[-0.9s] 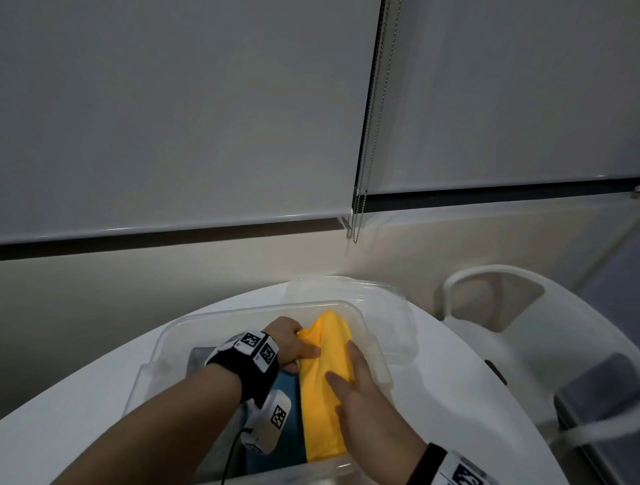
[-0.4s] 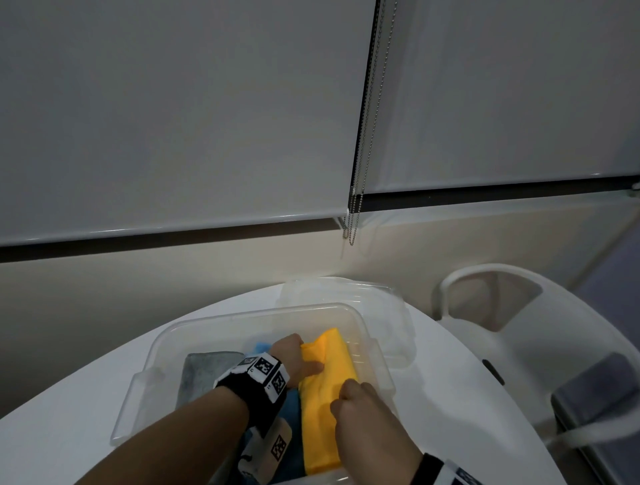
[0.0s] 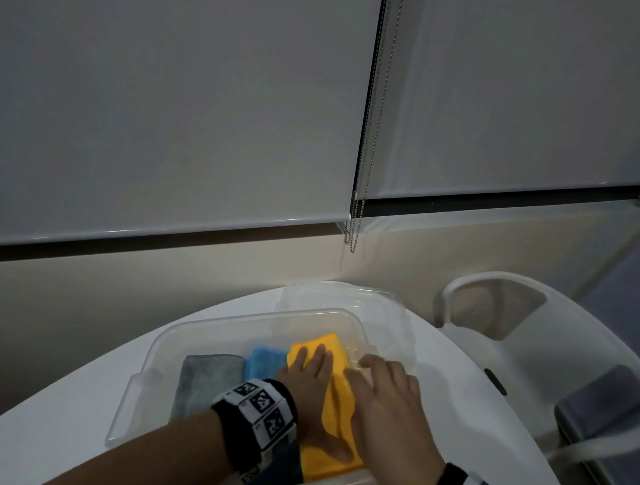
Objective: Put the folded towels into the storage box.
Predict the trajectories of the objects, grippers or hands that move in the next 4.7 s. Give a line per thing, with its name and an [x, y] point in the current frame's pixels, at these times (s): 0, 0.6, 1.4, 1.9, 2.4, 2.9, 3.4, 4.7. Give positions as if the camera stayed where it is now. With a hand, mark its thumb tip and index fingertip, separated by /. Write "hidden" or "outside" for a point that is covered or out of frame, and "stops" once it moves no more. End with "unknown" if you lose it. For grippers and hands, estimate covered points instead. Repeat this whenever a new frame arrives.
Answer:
clear plastic storage box: [255, 402] [255, 402] [255, 402] [255, 402] [269, 403] [278, 398] [279, 401] [273, 413]
clear plastic lid with handle: [355, 322] [355, 322] [355, 322] [355, 322] [355, 322] [359, 329] [376, 337] [270, 394]
left hand: [342, 450]/[329, 349] [345, 455]/[347, 360] [311, 445]/[297, 362] [312, 413]/[293, 378] [202, 415]/[188, 364] [176, 416]/[149, 360] [179, 412]/[150, 354] [139, 390]/[129, 360]
right hand: [358, 425]/[348, 407] [373, 372]/[375, 331] [373, 376]/[374, 338] [373, 380]/[381, 357] [372, 380]/[379, 366] [394, 375]/[390, 347] [385, 378]/[379, 353] outside/[345, 463]

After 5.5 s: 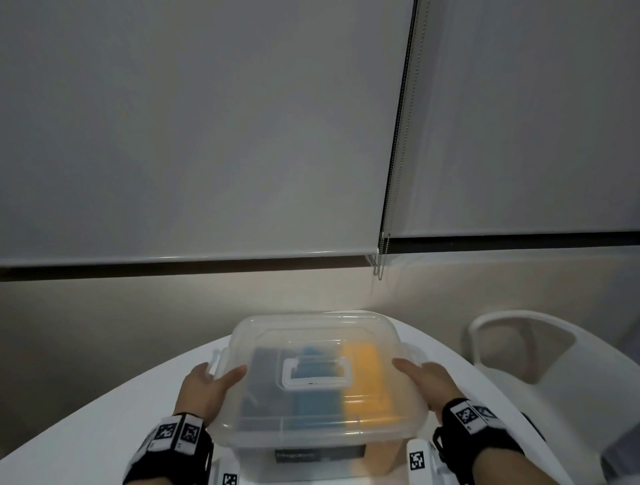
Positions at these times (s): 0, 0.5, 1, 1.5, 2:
left hand: [250, 369]/[223, 373] [235, 353]/[210, 350] [231, 361]/[228, 352] [234, 349]/[228, 347] [239, 350]/[230, 349]
right hand: [389, 360]/[404, 370] [397, 348]/[403, 352] [399, 348]/[405, 348] [397, 344]/[410, 355] [397, 343]/[411, 356]

